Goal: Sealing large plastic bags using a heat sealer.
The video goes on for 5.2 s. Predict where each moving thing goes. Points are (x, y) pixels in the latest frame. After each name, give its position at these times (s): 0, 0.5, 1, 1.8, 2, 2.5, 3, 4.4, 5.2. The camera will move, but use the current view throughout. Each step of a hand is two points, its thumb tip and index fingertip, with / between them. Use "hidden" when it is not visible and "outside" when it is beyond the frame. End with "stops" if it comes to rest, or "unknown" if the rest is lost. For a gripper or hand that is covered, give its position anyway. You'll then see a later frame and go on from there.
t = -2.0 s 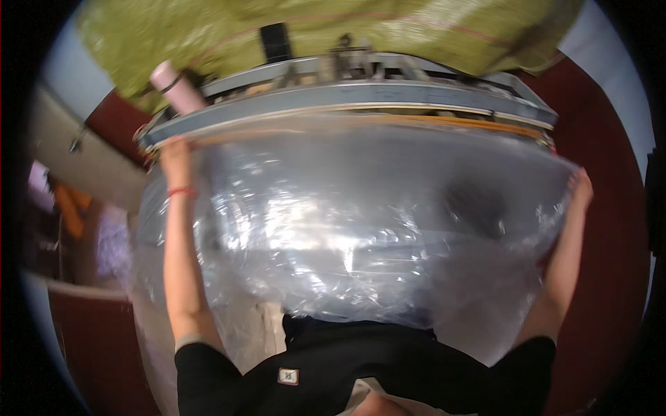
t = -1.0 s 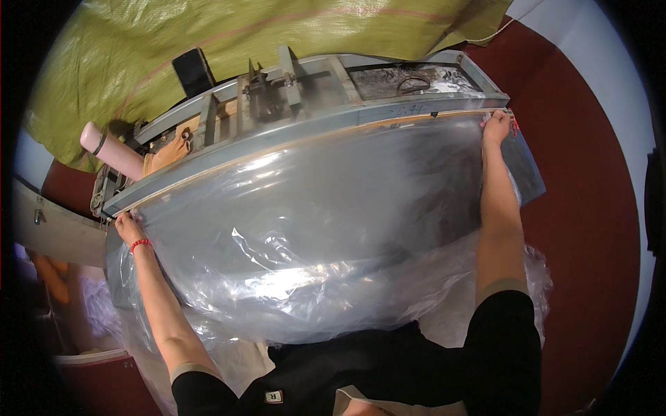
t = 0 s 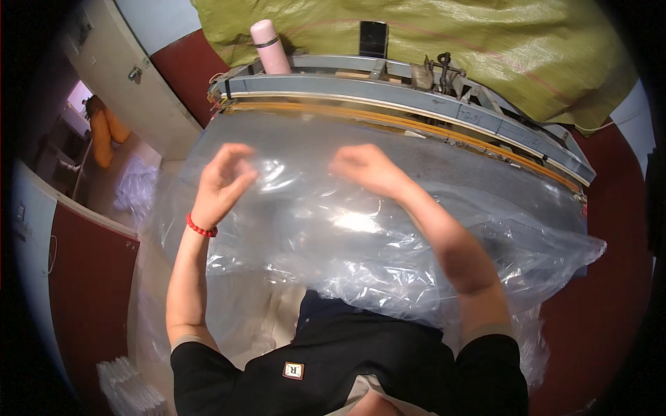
large clear plastic bag film: (375, 244) (397, 251) (395, 271) (374, 230) (393, 237) (457, 251) (459, 254) (376, 228) (368, 230)
left hand: (254, 175)/(256, 169) (310, 238)/(308, 228) (327, 272)/(330, 267) (215, 121)/(209, 121) (234, 143)/(228, 132) (316, 122)/(315, 124) (492, 328)/(498, 321) (146, 99)/(144, 100) (300, 177)/(300, 151)
right hand: (343, 170)/(345, 167) (551, 199)/(548, 201) (586, 227)/(585, 226) (590, 251)/(588, 257) (586, 254)/(587, 257) (584, 246)/(585, 251) (583, 248)/(585, 253) (584, 243)/(585, 248) (587, 248)/(588, 253)

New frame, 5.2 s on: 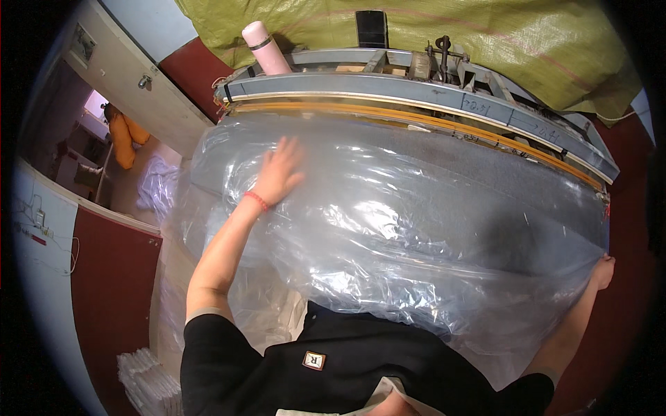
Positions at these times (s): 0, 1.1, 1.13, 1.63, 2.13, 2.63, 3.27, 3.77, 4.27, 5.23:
large clear plastic bag film: (375, 229) (434, 223) (433, 221) (442, 205) (432, 210) (393, 228) (383, 251) (365, 255) (425, 257) (450, 257)
left hand: (303, 175)/(303, 149) (281, 109)/(282, 113) (271, 110)/(273, 115) (259, 105)/(259, 112) (252, 108)/(254, 110) (275, 144)/(275, 142) (290, 258)/(297, 258) (159, 154)/(159, 148) (234, 144)/(230, 133) (504, 325)/(502, 324)
right hand: (609, 254)/(609, 259) (629, 250)/(624, 249) (624, 238)/(620, 241) (595, 183)/(594, 188) (599, 184)/(596, 188) (630, 216)/(636, 214) (467, 167)/(467, 167) (623, 285)/(620, 287) (607, 258)/(607, 264) (609, 259)/(608, 262)

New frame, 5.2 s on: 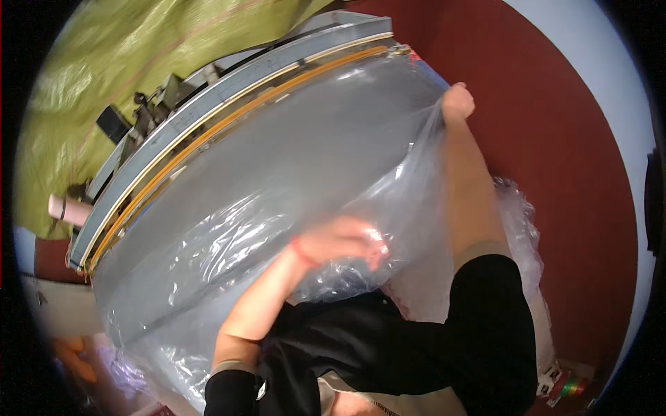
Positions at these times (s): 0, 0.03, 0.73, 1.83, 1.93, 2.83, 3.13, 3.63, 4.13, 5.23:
large clear plastic bag film: (312, 224) (313, 221) (274, 241) (236, 263) (234, 264) (247, 263) (249, 261) (248, 212) (238, 209) (206, 289)
left hand: (370, 249)/(372, 247) (351, 256)/(355, 262) (114, 335)/(102, 311) (148, 285)/(136, 283) (145, 287)/(133, 285) (150, 260)/(145, 265) (146, 263)/(143, 265) (102, 254)/(106, 258) (98, 258)/(102, 258) (135, 262)/(135, 264)
right hand: (457, 88)/(459, 91) (458, 89)/(461, 91) (455, 87)/(461, 90) (457, 87)/(464, 89) (456, 87)/(463, 88) (484, 85)/(481, 86) (493, 85)/(490, 86) (388, 52)/(390, 55) (386, 49)/(389, 50) (176, 215)/(158, 191)

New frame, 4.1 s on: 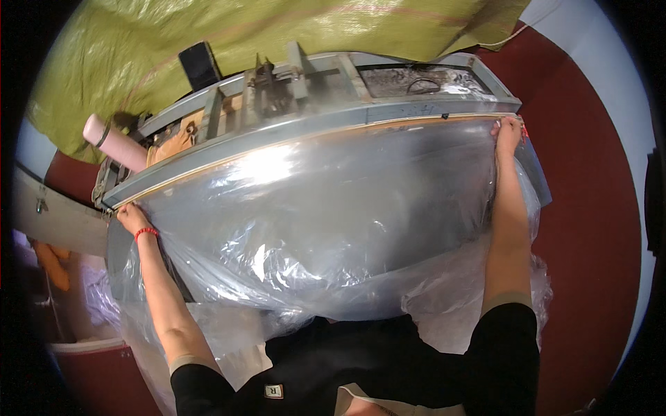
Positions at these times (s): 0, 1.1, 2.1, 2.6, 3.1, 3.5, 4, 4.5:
large clear plastic bag film: (328, 224) (296, 315) (281, 297) (268, 261) (304, 269) (374, 251) (409, 281) (300, 329)
left hand: (127, 201)/(132, 203) (207, 260)/(204, 260) (162, 328)/(157, 322) (124, 253)/(105, 246) (116, 251)/(105, 251) (412, 324)/(421, 303) (427, 392)/(449, 379) (77, 319)/(79, 305)
right hand: (503, 117)/(504, 118) (297, 232)/(286, 197) (458, 139)/(454, 133) (539, 164)/(541, 167) (540, 174)/(541, 170) stops

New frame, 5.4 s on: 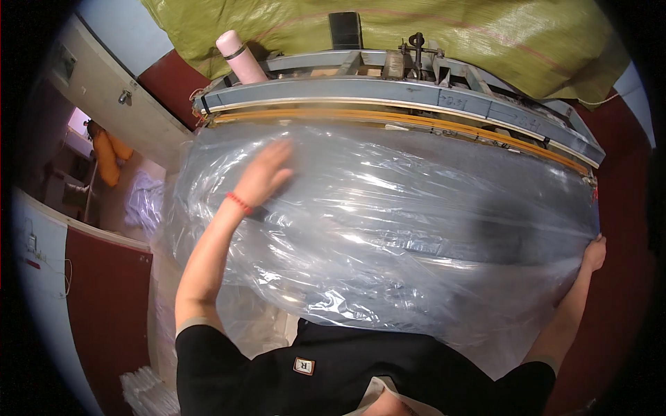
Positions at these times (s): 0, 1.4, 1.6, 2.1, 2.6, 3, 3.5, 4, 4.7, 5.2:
large clear plastic bag film: (375, 234) (420, 214) (415, 214) (380, 220) (355, 231) (388, 252) (388, 253) (391, 247) (399, 240) (413, 230)
left hand: (289, 169)/(289, 149) (247, 113)/(247, 119) (243, 113)/(245, 118) (226, 136)/(226, 133) (220, 195)/(215, 176) (241, 247)/(244, 233) (296, 284)/(290, 258) (290, 234)/(289, 228) (304, 143)/(299, 134) (268, 114)/(266, 118)
right hand: (601, 234)/(601, 238) (577, 165)/(577, 171) (584, 172)/(585, 174) (486, 110)/(493, 100) (502, 159)/(504, 162) (578, 215)/(581, 223) (578, 215)/(580, 223) (578, 216)/(580, 224) (587, 225)/(585, 230) (575, 179)/(576, 188)

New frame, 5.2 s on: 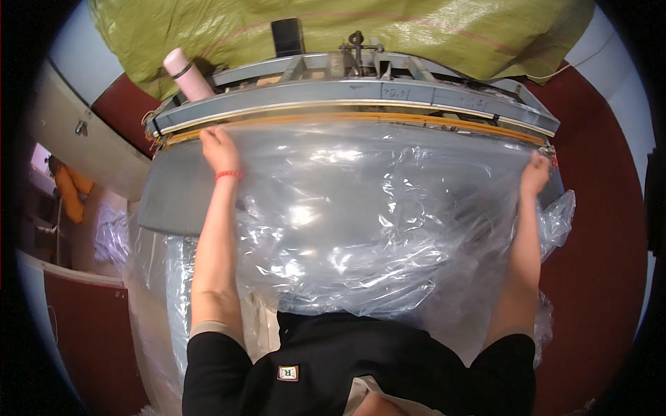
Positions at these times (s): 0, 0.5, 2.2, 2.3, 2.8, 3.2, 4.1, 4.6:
large clear plastic bag film: (375, 224) (364, 211) (323, 266) (353, 258) (295, 222) (328, 221) (411, 235) (416, 248)
left hand: (218, 128)/(217, 132) (217, 128)/(214, 133) (260, 215)/(260, 200) (274, 283)/(280, 279) (112, 192)/(108, 195) (194, 179)/(183, 166) (427, 265)/(442, 225) (437, 273)/(436, 262)
right hand: (535, 151)/(536, 159) (515, 132)/(516, 138) (322, 132)/(319, 139) (413, 98)/(409, 101) (536, 147)/(532, 148) (563, 189)/(562, 193) stops

